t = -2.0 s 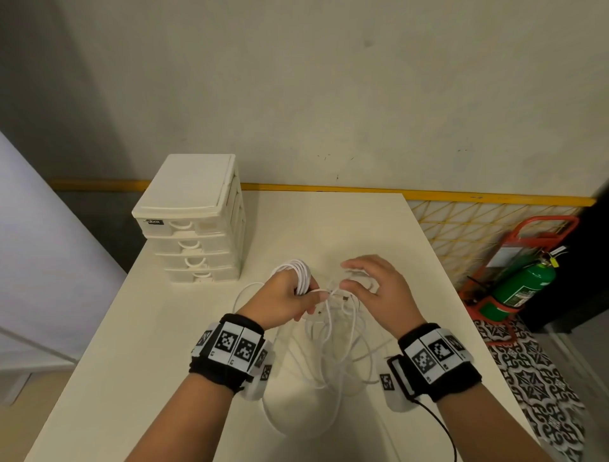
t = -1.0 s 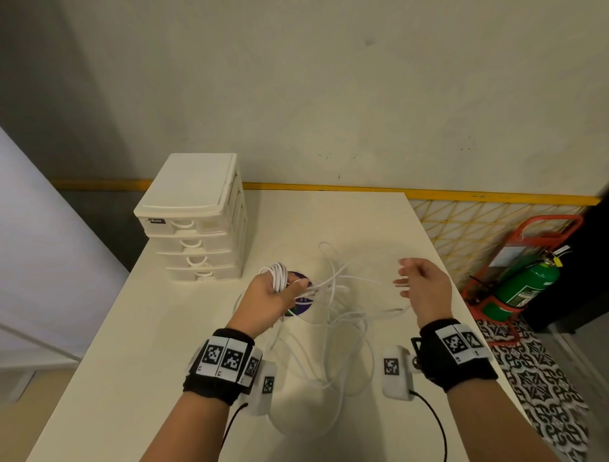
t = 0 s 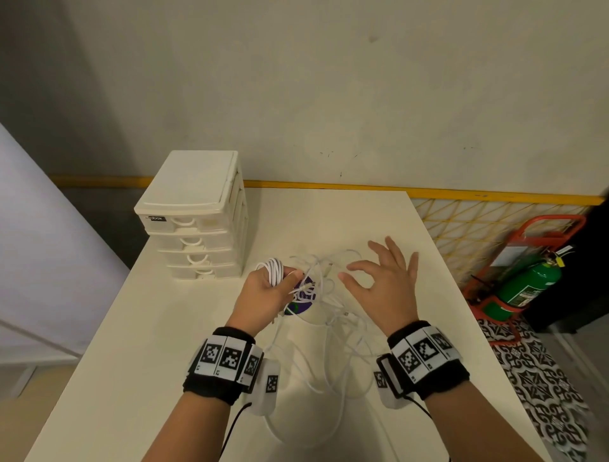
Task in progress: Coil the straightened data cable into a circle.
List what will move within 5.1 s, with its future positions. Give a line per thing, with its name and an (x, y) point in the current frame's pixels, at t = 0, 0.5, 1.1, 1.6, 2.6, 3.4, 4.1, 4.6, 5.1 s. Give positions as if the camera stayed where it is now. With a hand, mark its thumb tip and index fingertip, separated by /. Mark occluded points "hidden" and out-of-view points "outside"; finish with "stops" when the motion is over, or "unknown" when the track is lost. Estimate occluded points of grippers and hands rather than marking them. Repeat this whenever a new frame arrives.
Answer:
white data cable bundle: (312, 295) (299, 288) (303, 291) (305, 282) (338, 287) (341, 275) (333, 297) (324, 289) (315, 252)
left hand: (298, 269)/(303, 279) (278, 254)/(280, 260) (296, 241)/(301, 251) (283, 244)/(282, 254) (302, 235)/(286, 262) (335, 289)/(320, 298) (325, 255)/(314, 277) (333, 173)/(333, 213) (285, 154)/(310, 170)
right hand: (339, 272)/(345, 275) (353, 269)/(347, 278) (337, 286)/(326, 247) (368, 287)/(361, 289) (411, 280)/(416, 279) (409, 231)/(390, 230) (383, 278)/(395, 227) (333, 258)/(324, 251) (290, 281)/(299, 296)

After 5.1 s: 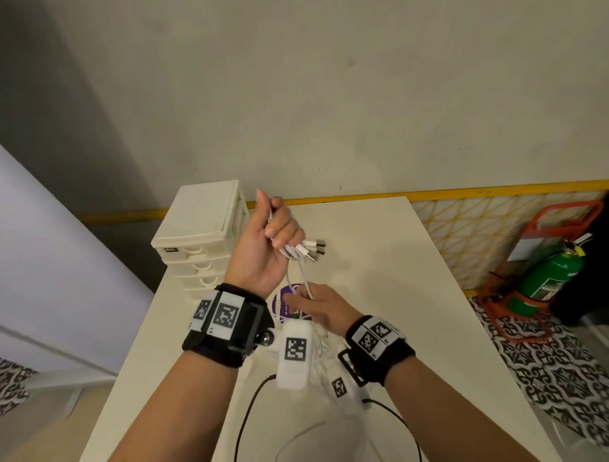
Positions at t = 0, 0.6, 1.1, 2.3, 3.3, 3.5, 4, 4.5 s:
white data cable bundle: (299, 271) (280, 276) (279, 280) (296, 302) (280, 275) (267, 279) (319, 294) (305, 299)
left hand: (262, 193)/(281, 206) (274, 237)/(269, 256) (270, 246)/(266, 264) (296, 271)/(283, 296) (227, 207)/(247, 218) (231, 214)/(246, 229) (321, 271)/(312, 308) (307, 262)/(293, 283)
right hand: (284, 297)/(292, 310) (305, 296)/(313, 257) (305, 271)/(295, 281) (307, 288)/(313, 298) (298, 306)/(291, 311) (294, 313)/(295, 315) (322, 280)/(323, 275) (330, 295)/(329, 286)

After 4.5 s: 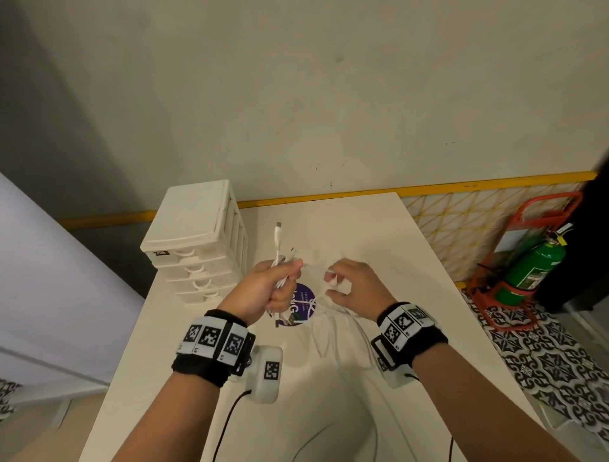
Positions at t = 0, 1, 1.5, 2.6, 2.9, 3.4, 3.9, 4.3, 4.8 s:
white data cable bundle: (303, 298) (289, 265) (290, 265) (282, 280) (290, 286) (294, 288) (310, 290) (285, 271) (272, 269)
left hand: (304, 261)/(291, 283) (172, 230)/(172, 247) (181, 243)/(183, 259) (233, 252)/(240, 266) (264, 266)/(253, 288) (299, 268)/(291, 291) (331, 296)/(312, 320) (256, 218)/(280, 241) (290, 247)/(280, 274)
right hand: (327, 293)/(325, 284) (412, 284)/(415, 288) (426, 294)/(427, 285) (327, 299)/(315, 290) (348, 282)/(351, 281) (297, 303)/(290, 299) (332, 241)/(324, 240) (310, 320)/(308, 318) (302, 302)/(287, 300)

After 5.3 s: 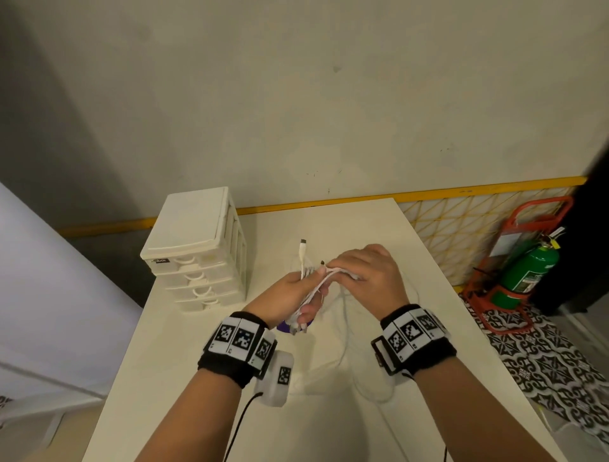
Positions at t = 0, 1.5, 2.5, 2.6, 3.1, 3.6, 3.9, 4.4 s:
white data cable bundle: (312, 291) (288, 292) (288, 302) (283, 297) (286, 284) (287, 291) (280, 275) (320, 316)
left hand: (328, 269)/(322, 299) (239, 244)/(244, 260) (287, 256)/(285, 277) (267, 251)/(267, 272) (250, 244)/(251, 262) (287, 249)/(284, 269) (223, 248)/(227, 263) (281, 346)/(254, 351)
right hand: (331, 270)/(331, 269) (358, 277)/(359, 293) (307, 323)/(310, 319) (327, 320)/(320, 314) (364, 291)/(371, 261) (314, 314)/(302, 309) (383, 287)/(369, 270) (431, 304)/(420, 292)

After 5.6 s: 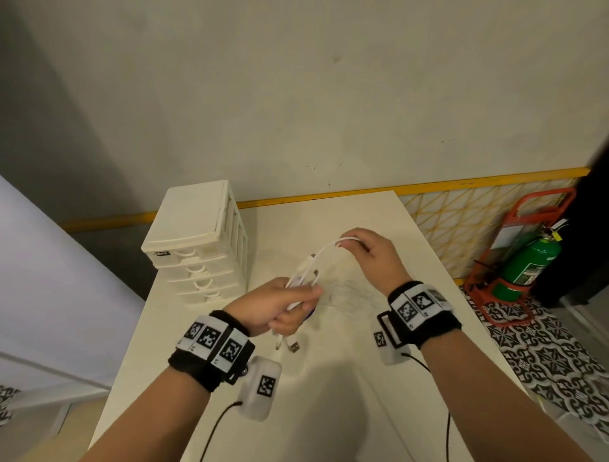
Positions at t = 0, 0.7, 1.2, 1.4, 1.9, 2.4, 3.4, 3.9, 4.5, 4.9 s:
white data cable bundle: (306, 281) (277, 269) (316, 293) (313, 292) (309, 274) (295, 255) (285, 267) (291, 276) (187, 248) (294, 272)
left hand: (322, 283)/(301, 309) (248, 202)/(259, 229) (329, 282)/(299, 296) (309, 285)/(280, 291) (303, 250)/(298, 266) (282, 222)/(290, 235) (284, 252)/(295, 266) (313, 274)/(302, 300) (177, 223)/(184, 234) (323, 281)/(322, 264)
right hand: (341, 239)/(338, 246) (305, 312)/(295, 302) (319, 294)/(317, 290) (345, 284)/(340, 283) (382, 235)/(359, 234) (331, 287)/(330, 292) (325, 271)/(327, 280) (305, 296)/(298, 305) (365, 290)/(364, 295) (310, 274)/(304, 273)

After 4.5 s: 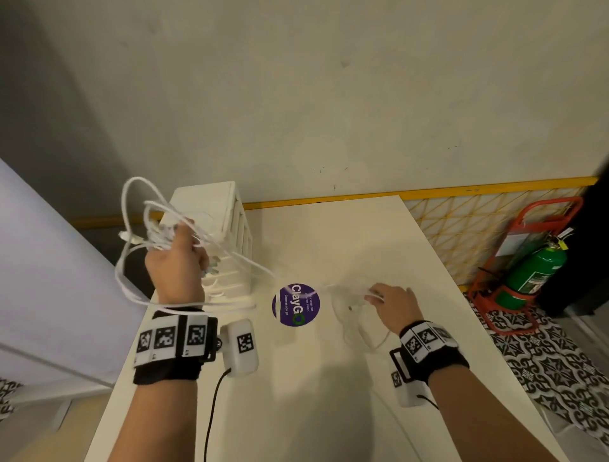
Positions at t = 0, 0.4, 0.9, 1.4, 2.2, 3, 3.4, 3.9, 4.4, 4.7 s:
white data cable bundle: (195, 248) (300, 274) (297, 280) (272, 283) (278, 269) (286, 273) (263, 254) (278, 269) (292, 271) (300, 280)
left hand: (186, 223)/(193, 234) (329, 284)/(328, 267) (305, 281)/(303, 284) (277, 280)/(274, 285) (271, 259)/(251, 265) (291, 259)/(273, 269) (225, 246)/(213, 262) (283, 262)/(266, 269) (296, 259)/(288, 270) (323, 285)/(308, 282)
right hand: (370, 294)/(368, 299) (315, 276)/(310, 276) (330, 283)/(323, 276) (343, 264)/(350, 245) (361, 284)/(358, 289) (314, 281)/(302, 283) (406, 287)/(403, 289) (375, 254)/(368, 240) (318, 285)/(313, 278) (318, 272)/(317, 271)

